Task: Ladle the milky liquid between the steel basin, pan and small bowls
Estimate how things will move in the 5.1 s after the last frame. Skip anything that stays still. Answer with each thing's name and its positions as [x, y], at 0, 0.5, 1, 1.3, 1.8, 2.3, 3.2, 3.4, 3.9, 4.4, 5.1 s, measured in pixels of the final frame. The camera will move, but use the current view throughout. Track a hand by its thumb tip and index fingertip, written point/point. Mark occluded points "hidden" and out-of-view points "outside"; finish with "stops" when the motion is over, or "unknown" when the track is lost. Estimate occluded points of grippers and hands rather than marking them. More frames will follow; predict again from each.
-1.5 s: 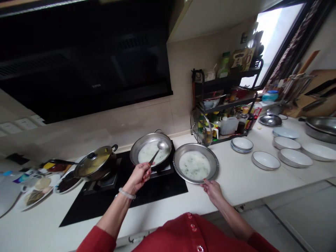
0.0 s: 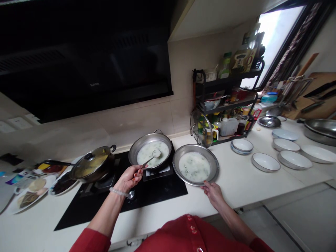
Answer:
small steel ladle: [153, 157] [173, 160] [183, 160] [165, 150] [148, 155] [150, 156] [176, 163] [180, 165] [173, 157] [144, 155] [148, 158]
left hand: [143, 167]/[145, 164] [164, 172]/[165, 173] [173, 182]/[175, 183] [160, 166]/[162, 166] [148, 163]/[148, 165] [143, 166]/[145, 163] [167, 174]/[169, 175] [174, 182]/[175, 185] [166, 172]/[168, 172] [143, 165]/[143, 165] [141, 166]/[143, 164]

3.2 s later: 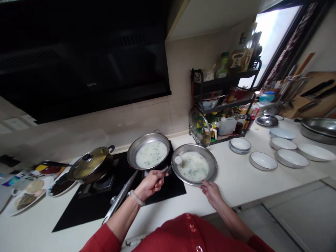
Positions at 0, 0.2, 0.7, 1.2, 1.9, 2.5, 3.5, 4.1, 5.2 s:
small steel ladle: [174, 163] [178, 165] [171, 157] [142, 155] [146, 158] [157, 156] [173, 160] [145, 158] [155, 156]
left hand: [165, 174]/[167, 175] [172, 182]/[173, 185] [164, 172]/[166, 172] [141, 165]/[142, 165] [140, 166]/[141, 164] [146, 167]/[148, 165] [165, 173]/[167, 173] [146, 168]/[143, 168] [145, 168]/[146, 166]

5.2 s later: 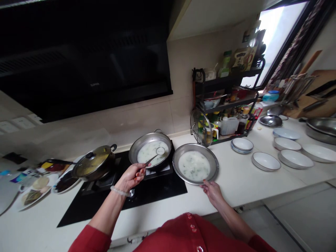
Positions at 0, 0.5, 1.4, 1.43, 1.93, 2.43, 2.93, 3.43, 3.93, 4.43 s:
small steel ladle: [156, 155] [179, 166] [156, 150] [153, 151] [147, 162] [151, 161] [154, 158] [179, 166] [184, 164] [154, 152]
left hand: [146, 166]/[147, 165] [171, 178]/[173, 180] [150, 164]/[152, 164] [149, 164]/[150, 164] [142, 170]/[142, 173] [141, 169]/[141, 167] [143, 168]/[144, 166] [170, 176]/[171, 177] [177, 183]/[177, 185] [150, 164]/[151, 165]

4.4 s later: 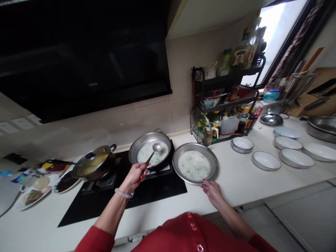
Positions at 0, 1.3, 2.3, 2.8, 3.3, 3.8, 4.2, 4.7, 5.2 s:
small steel ladle: [153, 152] [152, 155] [179, 161] [150, 152] [147, 157] [151, 157] [156, 155] [178, 164] [183, 160]
left hand: [150, 164]/[151, 165] [143, 166]/[144, 163] [173, 179]/[172, 181] [147, 164]/[148, 165] [145, 166]/[144, 167] [142, 167]/[143, 164] [146, 166]/[147, 164] [169, 174]/[171, 176] [175, 180]/[176, 181]

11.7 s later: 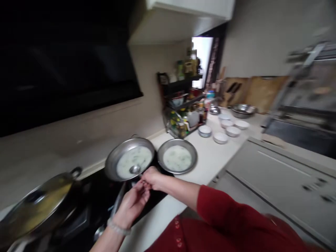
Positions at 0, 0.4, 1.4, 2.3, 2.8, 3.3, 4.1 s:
small steel ladle: [138, 172] [140, 167] [143, 157] [185, 149] [147, 155] [146, 157] [170, 148]
left hand: [144, 187]/[145, 182] [104, 196]/[106, 193] [133, 193]/[133, 193] [134, 188]/[132, 194] [140, 187]/[136, 194] stops
right hand: [137, 177]/[135, 179] [151, 171]/[146, 170] [160, 154]/[158, 152] [203, 161]/[194, 155] [162, 157]/[157, 157] [159, 154]/[156, 156] [186, 149]/[184, 148]

